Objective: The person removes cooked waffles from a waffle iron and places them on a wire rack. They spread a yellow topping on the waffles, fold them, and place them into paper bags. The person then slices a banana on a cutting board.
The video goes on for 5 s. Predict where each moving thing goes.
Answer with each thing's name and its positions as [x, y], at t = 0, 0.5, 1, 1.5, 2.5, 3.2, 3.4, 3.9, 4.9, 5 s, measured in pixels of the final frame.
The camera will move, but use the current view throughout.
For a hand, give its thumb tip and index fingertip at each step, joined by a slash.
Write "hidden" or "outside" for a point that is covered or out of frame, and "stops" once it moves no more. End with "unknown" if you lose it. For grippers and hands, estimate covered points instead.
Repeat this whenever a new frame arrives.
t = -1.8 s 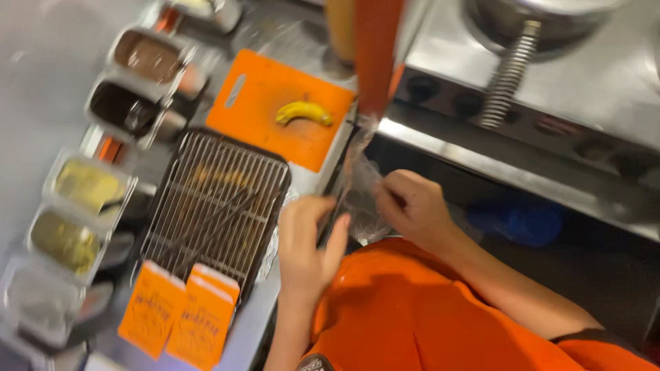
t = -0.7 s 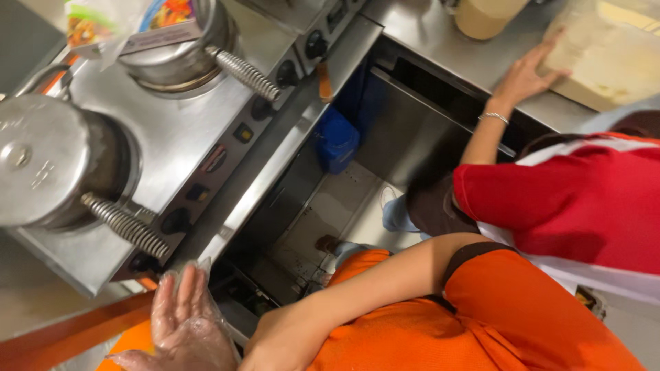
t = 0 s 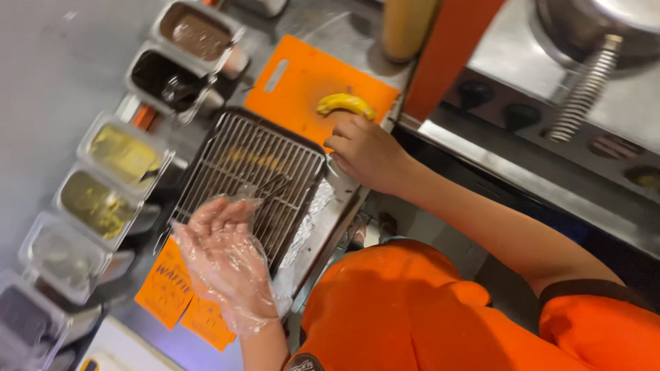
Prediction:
black tongs: [263, 193] [246, 191] [246, 179] stops
left hand: [173, 228]/[218, 202] [173, 227]/[206, 209] [200, 205]/[222, 192] [322, 223]/[294, 196] [444, 216]/[449, 205] [610, 255]/[614, 251] [550, 237]/[550, 232] [490, 231]/[495, 231] outside outside
right hand: [334, 164]/[328, 150] [272, 184]/[253, 177] [356, 163]/[362, 166] [383, 203]/[379, 190] [500, 250]/[504, 230] [569, 287]/[563, 285] [538, 280]/[542, 269] [481, 323]/[484, 321] outside outside

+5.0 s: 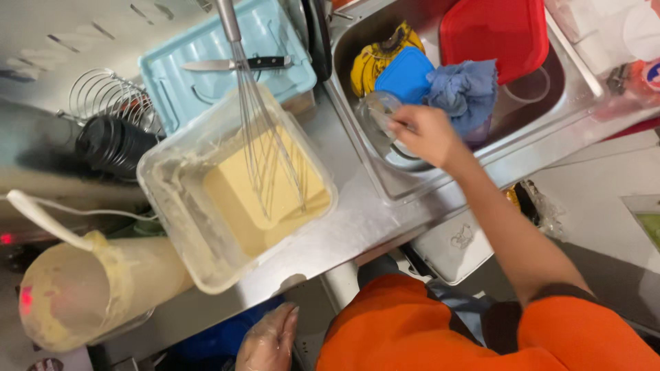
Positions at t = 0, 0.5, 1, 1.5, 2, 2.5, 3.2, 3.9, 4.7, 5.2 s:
black-handled knife: [239, 64] [244, 55] [425, 284] outside outside outside outside outside outside outside
left hand: [292, 318]/[288, 307] [306, 287]/[306, 279] [321, 291]/[325, 285] outside outside outside outside outside outside outside
right hand: [388, 126]/[390, 122] [272, 71]/[269, 61] [413, 295]/[427, 283] outside outside outside outside outside outside outside

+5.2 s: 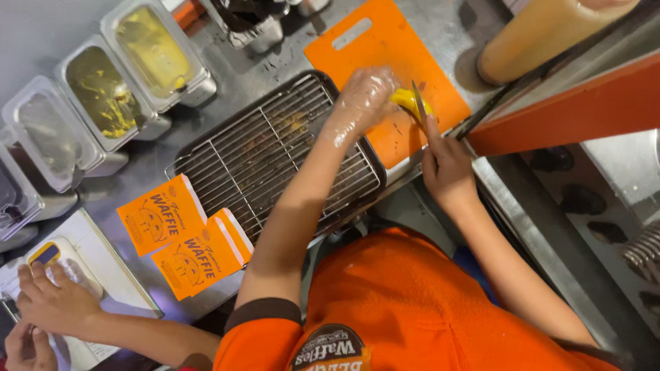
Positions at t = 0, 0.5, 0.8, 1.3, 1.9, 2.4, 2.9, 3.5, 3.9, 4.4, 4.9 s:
black-handled knife: [422, 111] [413, 107] [410, 102] [414, 105] [404, 96] [428, 151] [434, 129] [334, 118] [372, 125] [382, 126] [382, 136]
banana half, peeled and sliced: [421, 107] [423, 111] [424, 110] [424, 109] [425, 110] [419, 109] [419, 109] [413, 104] [407, 87] [404, 95] [417, 95]
banana half with yellow peel: [399, 97] [397, 98] [396, 97] [395, 97] [395, 98] [387, 91] [348, 50] [340, 50] stops
left hand: [398, 105]/[400, 82] [393, 110]/[392, 92] [392, 110]/[391, 91] [391, 109]/[393, 87] [391, 110]/[389, 94] [383, 103]/[381, 86] [367, 62]/[346, 46] [351, 139]/[347, 139] [367, 156]/[359, 128] [360, 196]/[367, 125] [349, 211]/[364, 142]
right hand: [429, 150]/[431, 115] [421, 152]/[421, 114] [416, 148]/[418, 110] [420, 153]/[422, 115] [412, 139]/[411, 103] [438, 193]/[435, 159] [434, 160]/[439, 141] [413, 120]/[420, 92] [402, 106]/[410, 82] [399, 112]/[403, 85] [415, 105]/[417, 80]

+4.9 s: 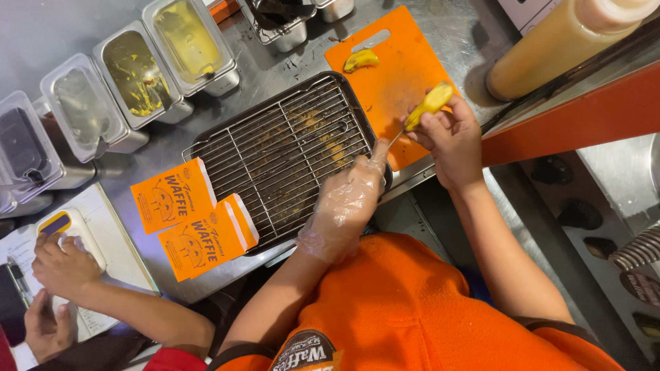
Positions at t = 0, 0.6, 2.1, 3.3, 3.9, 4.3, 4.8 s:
black-handled knife: [395, 139] [410, 116] [414, 103] stops
banana half, peeled and sliced: [430, 105] [437, 121] [447, 110] [403, 125] [404, 125] [391, 113] [403, 98]
left hand: [356, 208]/[378, 143] [398, 167]/[401, 114] [410, 116]/[414, 115] [389, 125]/[388, 117] [388, 114]/[393, 110] [383, 105]/[382, 100] [389, 97]/[395, 81]
right hand: [428, 115]/[431, 92] [427, 126]/[446, 112] [440, 121]/[443, 97] [407, 135]/[404, 120] [416, 137]/[403, 115] [404, 125]/[410, 120] [420, 132]/[424, 135]

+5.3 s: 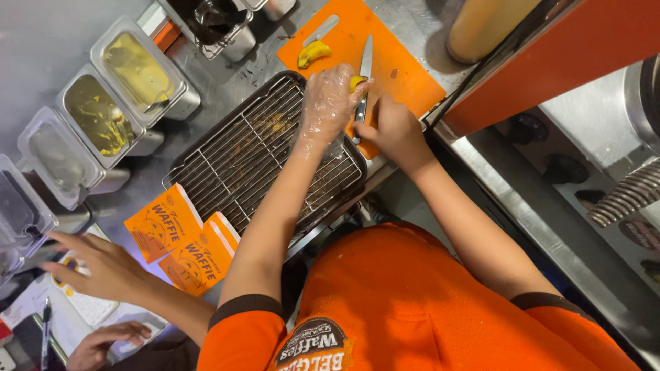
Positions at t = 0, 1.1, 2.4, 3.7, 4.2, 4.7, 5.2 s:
black-handled knife: [364, 88] [415, 113] [393, 107] [379, 98] [381, 94] [372, 97] [366, 95]
banana half, peeled and sliced: [357, 83] [362, 100] stops
left hand: [369, 84]/[349, 79] [361, 45]/[356, 53] [357, 113]/[360, 88] stops
right hand: [355, 127]/[378, 112] [417, 152]/[419, 137] [413, 150]/[410, 126] [412, 151]/[401, 125] [413, 147]/[406, 123] [406, 146]/[398, 125] [411, 145]/[403, 124]

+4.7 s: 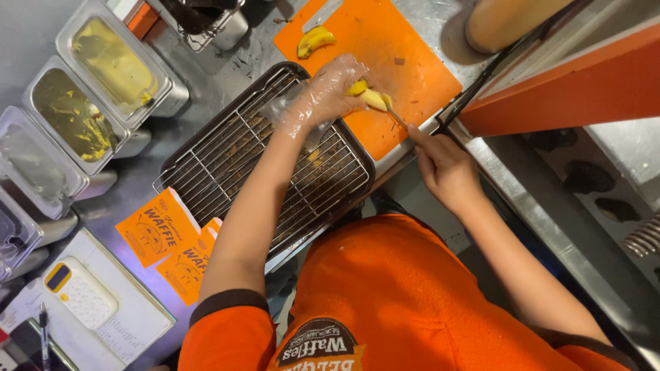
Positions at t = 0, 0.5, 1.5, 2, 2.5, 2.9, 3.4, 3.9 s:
black-handled knife: [400, 121] [400, 118] [396, 116] [406, 121] [392, 115] [404, 122] [387, 112] [402, 120]
right hand: [420, 151]/[412, 129] [426, 150]/[418, 128] [417, 147]/[409, 126] [431, 157]/[423, 135] [411, 144]/[404, 123] [427, 154]/[419, 132] [410, 145]/[400, 120] [429, 154]/[419, 132]

